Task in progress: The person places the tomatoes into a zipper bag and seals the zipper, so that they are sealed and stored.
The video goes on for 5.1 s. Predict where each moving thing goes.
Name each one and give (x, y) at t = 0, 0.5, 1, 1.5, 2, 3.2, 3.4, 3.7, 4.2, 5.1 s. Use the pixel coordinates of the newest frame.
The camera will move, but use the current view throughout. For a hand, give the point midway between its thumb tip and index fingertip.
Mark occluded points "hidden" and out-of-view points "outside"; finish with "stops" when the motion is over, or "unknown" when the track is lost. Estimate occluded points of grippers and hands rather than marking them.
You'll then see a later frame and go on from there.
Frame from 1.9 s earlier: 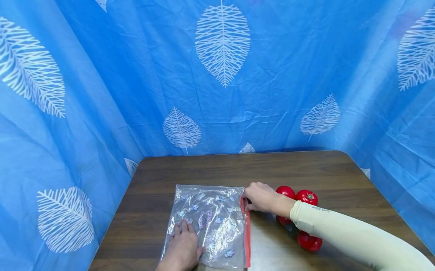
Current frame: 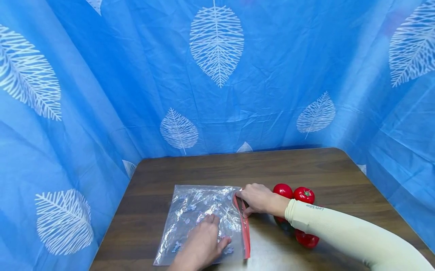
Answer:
clear zipper bag with red seal: (205, 224) (204, 225) (203, 225) (203, 224) (203, 221) (200, 220) (201, 220) (201, 220) (200, 219) (200, 216)
left hand: (225, 229) (250, 236) (250, 229) (244, 229) (233, 234) (227, 239) (228, 236) (229, 231) (231, 228) (234, 221)

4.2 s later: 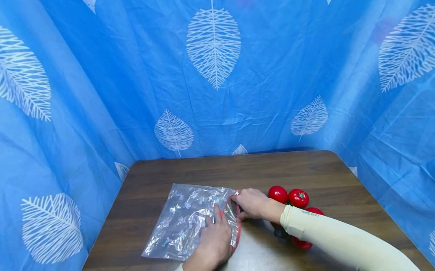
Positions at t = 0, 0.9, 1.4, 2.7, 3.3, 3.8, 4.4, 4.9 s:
left hand: (226, 230) (229, 223) (228, 222) (227, 219) stops
right hand: (238, 214) (233, 208) (245, 197) (333, 214) (331, 216) (326, 217) (322, 217) (325, 218)

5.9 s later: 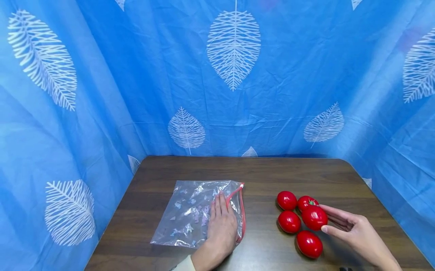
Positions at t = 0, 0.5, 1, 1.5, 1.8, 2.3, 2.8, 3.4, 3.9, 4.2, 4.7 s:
red tomato: (315, 218) (291, 209) (267, 199) (250, 198) (245, 201) (238, 209) (230, 208) (224, 209) (219, 210) (216, 210) (212, 212)
right hand: (323, 217) (297, 209) (275, 199) (257, 197) (251, 201) (242, 207) (232, 209) (233, 208) (229, 208) (226, 207) (224, 208)

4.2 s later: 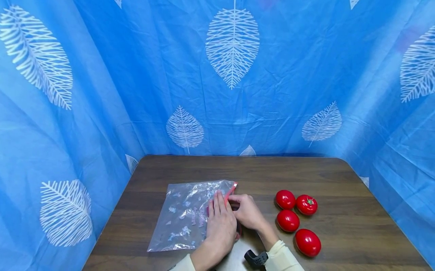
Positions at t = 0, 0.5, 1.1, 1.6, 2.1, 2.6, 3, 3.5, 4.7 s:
right hand: (224, 206) (223, 207) (238, 204) (261, 200) (285, 210) (306, 219) (319, 229) (321, 234) (315, 243)

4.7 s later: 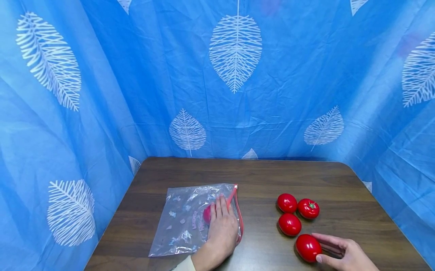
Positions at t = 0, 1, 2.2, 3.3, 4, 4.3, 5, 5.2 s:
red tomato: (309, 248) (302, 235) (267, 203) (241, 208) (232, 212) (229, 213) hidden hidden
right hand: (318, 247) (310, 233) (274, 202) (246, 205) (234, 210) (234, 210) (230, 212) (228, 213)

